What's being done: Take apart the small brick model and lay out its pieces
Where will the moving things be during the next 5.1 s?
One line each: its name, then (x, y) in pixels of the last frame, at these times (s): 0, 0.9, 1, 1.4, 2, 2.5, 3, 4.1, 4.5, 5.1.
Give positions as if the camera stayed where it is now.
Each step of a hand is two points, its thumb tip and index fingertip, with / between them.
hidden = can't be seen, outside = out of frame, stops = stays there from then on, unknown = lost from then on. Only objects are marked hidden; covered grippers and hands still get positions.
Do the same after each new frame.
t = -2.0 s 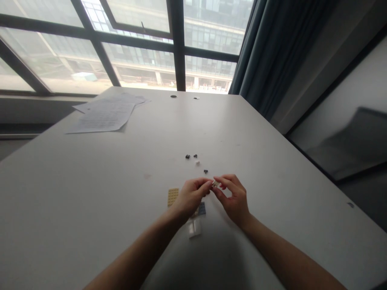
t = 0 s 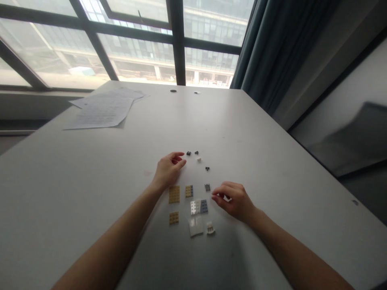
black square brick: (189, 153) (185, 161) (184, 161) (189, 162) (219, 186) (216, 183) (219, 183) (216, 185) stops
left hand: (186, 160)/(184, 155) (188, 164)/(189, 163) (188, 164)/(188, 161) (188, 165)/(182, 159) (212, 187)/(225, 187) (199, 174)/(205, 167) (165, 175)/(166, 169) (167, 178)/(171, 175) (182, 164)/(187, 159) (195, 154)/(199, 154)
right hand: (213, 196)/(214, 199) (217, 183)/(215, 184) (217, 183)/(215, 184) (217, 184)/(216, 184) (231, 171)/(229, 170) (221, 189)/(217, 177) (218, 185)/(215, 184) (216, 187)/(213, 182) (209, 168)/(214, 171) (205, 168)/(206, 169)

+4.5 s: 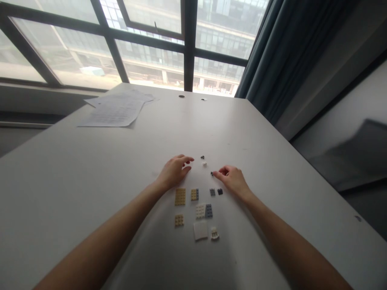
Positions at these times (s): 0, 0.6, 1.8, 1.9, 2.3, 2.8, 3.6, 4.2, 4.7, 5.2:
tiny dark grey brick: (203, 157) (202, 156) (224, 203) (223, 203) (225, 203) (224, 206) (224, 203) (220, 201) stops
tiny dark grey brick: (212, 173) (211, 174) (230, 206) (229, 206) (229, 205) (229, 205) (229, 203) (226, 202) stops
left hand: (189, 167)/(194, 162) (201, 158)/(204, 158) (224, 207)/(220, 205) (224, 206)/(220, 203) (224, 207)/(220, 208) (222, 208)/(224, 211) (223, 206)/(220, 205) (221, 203)/(218, 202) (161, 173)/(161, 172) (155, 174)/(156, 170)
right hand: (214, 172)/(218, 176) (210, 173)/(212, 174) (227, 211)/(229, 208) (229, 211)/(229, 207) (230, 207)/(230, 207) (231, 207)/(231, 207) (229, 206)/(228, 206) (226, 204)/(224, 201) (226, 185)/(222, 175) (210, 165)/(206, 164)

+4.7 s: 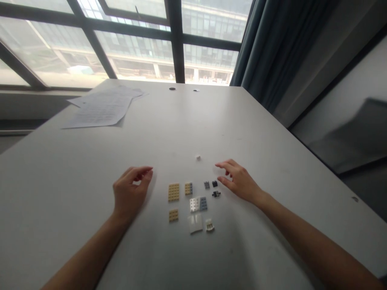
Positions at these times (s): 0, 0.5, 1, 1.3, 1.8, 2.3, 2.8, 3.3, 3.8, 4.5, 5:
tan and grey brick plate: (189, 188) (189, 188) (189, 188) (189, 188) (189, 188) (189, 188) (189, 188) (188, 189) (188, 190) (189, 186) (212, 163)
black square brick: (215, 184) (215, 184) (215, 184) (215, 184) (215, 184) (215, 184) (215, 184) (214, 184) (215, 184) (215, 184) (240, 167)
small white brick: (198, 158) (200, 157) (214, 199) (199, 248) stops
left hand: (150, 171)/(151, 169) (145, 172)/(146, 169) (145, 174)/(146, 170) (144, 173)/(145, 170) (142, 174)/(142, 171) (138, 172)/(138, 169) (187, 196)/(191, 182) (192, 197)/(194, 185) (189, 195)/(192, 184) (192, 192)/(194, 184) (214, 168)/(214, 163)
right hand: (220, 178)/(215, 167) (202, 158)/(199, 158) (220, 201)/(216, 202) (209, 252)/(203, 255) (226, 218)/(230, 224) (243, 176)/(251, 190) (220, 187)/(217, 181) (216, 186)/(212, 181) (216, 187)/(211, 181) (216, 186)/(211, 184) (239, 169)/(235, 168)

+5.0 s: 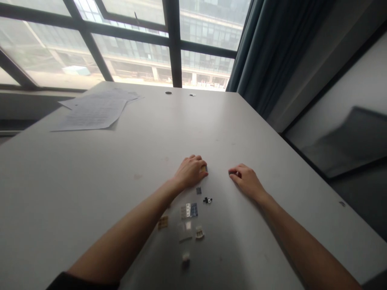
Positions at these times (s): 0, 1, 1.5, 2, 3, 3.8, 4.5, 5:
large tan brick plate: (164, 199) (164, 199) (164, 199) (164, 199) (165, 198) (190, 188) (212, 182) (212, 181)
tan and grey brick plate: (205, 168) (215, 166) stops
white and grey brick plate: (189, 211) (189, 211) (189, 211) (189, 211) (189, 212) (214, 201) (238, 192) (238, 193)
small grey brick plate: (198, 191) (198, 191) (204, 190) (226, 179) stops
tiny dark grey brick: (206, 200) (205, 200) (213, 197) (238, 178) stops
tiny dark grey brick: (210, 201) (209, 200) (216, 197) (242, 179) stops
left hand: (207, 173)/(207, 168) (196, 197)/(199, 188) (204, 192)/(206, 190) (226, 180)/(227, 180) (164, 206)/(170, 199) (194, 194)/(197, 193) (211, 188)/(215, 175) (148, 257)/(162, 233)
right hand: (232, 175)/(229, 173) (208, 204)/(203, 195) (215, 199)/(210, 197) (240, 181)/(236, 179) (194, 217)/(186, 221) (218, 213)/(210, 210) (244, 200)/(234, 196) (205, 252)/(194, 249)

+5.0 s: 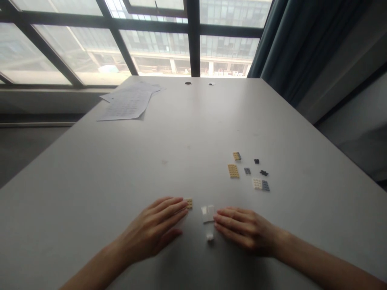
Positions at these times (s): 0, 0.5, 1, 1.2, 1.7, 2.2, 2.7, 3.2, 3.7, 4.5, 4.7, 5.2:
small tan brick plate: (188, 205) hidden hidden hidden (237, 188) stops
smooth white square tile: (208, 214) (208, 214) (208, 214) (208, 214) (208, 214) (211, 213) (255, 201) stops
curved white brick piece: (225, 214) (227, 212) (271, 197) (273, 196) (275, 199) (275, 199) (275, 199) (275, 199) (275, 199) (275, 199) (275, 199) hidden
small white brick: (210, 238) (210, 238) (210, 238) (210, 238) (210, 238) (216, 235) (275, 213) (278, 212) (275, 220) (275, 220) (275, 220) hidden
left hand: (177, 229)/(189, 212) (185, 231)/(197, 205) (238, 222)/(243, 195) (242, 218)/(245, 194) (193, 231)/(208, 211) (202, 242)/(217, 221) (252, 228)/(260, 209) (235, 215)/(242, 195) unknown
right hand: (228, 235)/(217, 230) (238, 228)/(228, 223) (281, 209)/(269, 204) (284, 208)/(272, 202) (237, 254)/(226, 244) (227, 255)/(220, 250) (285, 228)/(273, 222) (289, 220)/(282, 213) (342, 245)/(307, 168) (220, 267)/(204, 221) (226, 241)/(231, 243) (254, 228)/(266, 200)

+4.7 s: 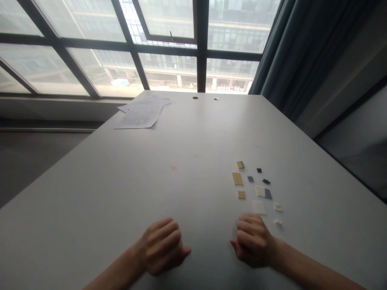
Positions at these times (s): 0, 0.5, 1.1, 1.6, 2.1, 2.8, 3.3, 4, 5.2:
large tan brick plate: (238, 179) (238, 179) (208, 186) (179, 193) hidden hidden hidden (149, 175) (149, 175)
tan and grey brick plate: (241, 165) (241, 165) (216, 179) (192, 193) hidden hidden hidden hidden hidden
left hand: (187, 247)/(183, 248) (241, 213)/(244, 182) (208, 189)/(214, 176) (185, 203)/(182, 170) (164, 188)/(166, 170) (169, 182)/(167, 163) (167, 176)/(160, 161) (143, 164)/(138, 155) (178, 197)/(177, 173)
right hand: (232, 242)/(237, 246) (259, 234)/(269, 206) (212, 188)/(210, 162) (194, 204)/(197, 169) (162, 190)/(161, 166) (168, 174)/(168, 163) (163, 160)/(163, 152) (205, 159)/(194, 156) (223, 208)/(216, 185)

